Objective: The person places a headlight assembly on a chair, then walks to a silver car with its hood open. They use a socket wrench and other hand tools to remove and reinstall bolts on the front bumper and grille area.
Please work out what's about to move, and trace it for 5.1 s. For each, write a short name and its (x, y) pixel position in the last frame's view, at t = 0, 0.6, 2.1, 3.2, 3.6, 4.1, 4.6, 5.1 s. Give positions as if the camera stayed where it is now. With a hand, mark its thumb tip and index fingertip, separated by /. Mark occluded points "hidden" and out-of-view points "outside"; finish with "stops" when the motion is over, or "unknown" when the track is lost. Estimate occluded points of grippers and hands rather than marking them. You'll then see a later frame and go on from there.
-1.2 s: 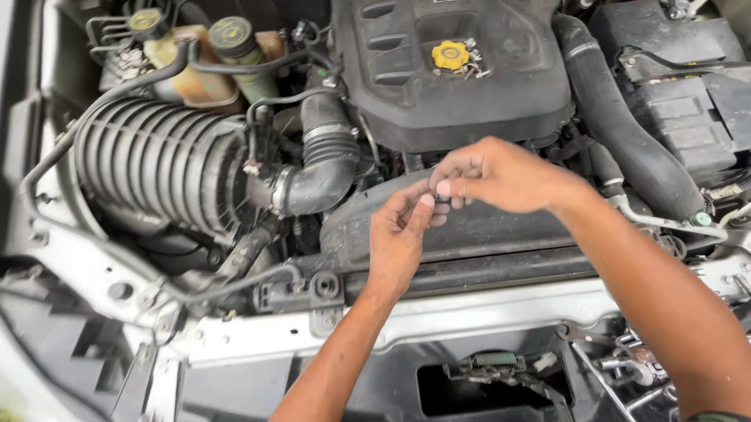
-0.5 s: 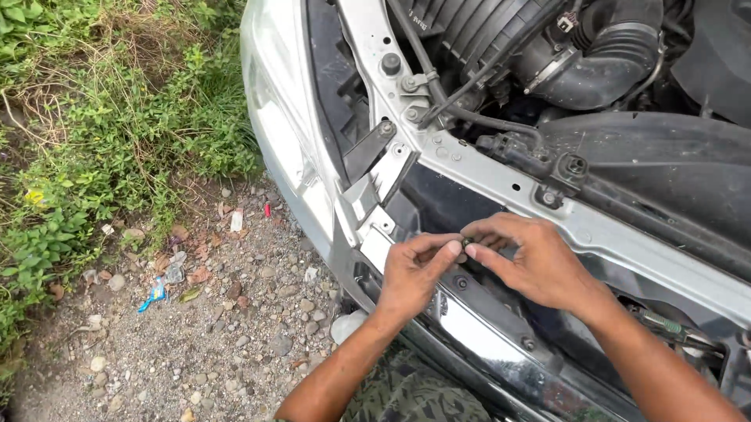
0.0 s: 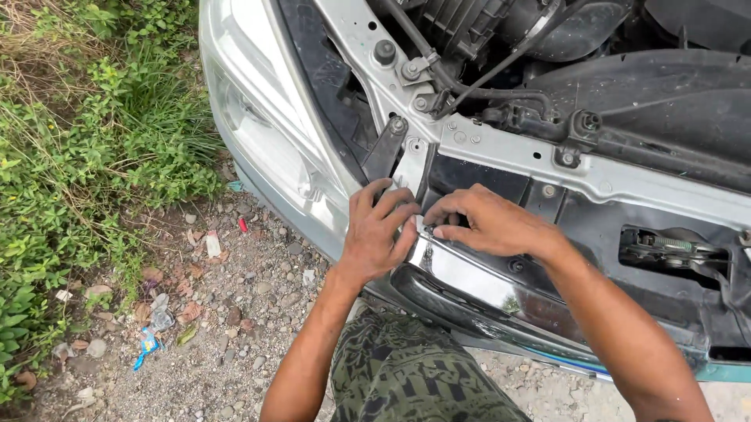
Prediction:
left hand: (412, 222)/(416, 209) (417, 221)/(422, 206) (417, 226)/(423, 214) (413, 227)/(419, 210) (411, 234)/(421, 206) stops
right hand: (437, 237)/(431, 222) (444, 236)/(438, 226) (432, 226)/(435, 217) (430, 228)/(441, 226) (434, 220)/(448, 223) (431, 227)/(445, 232) (425, 228)/(438, 225) (427, 226)/(446, 236)

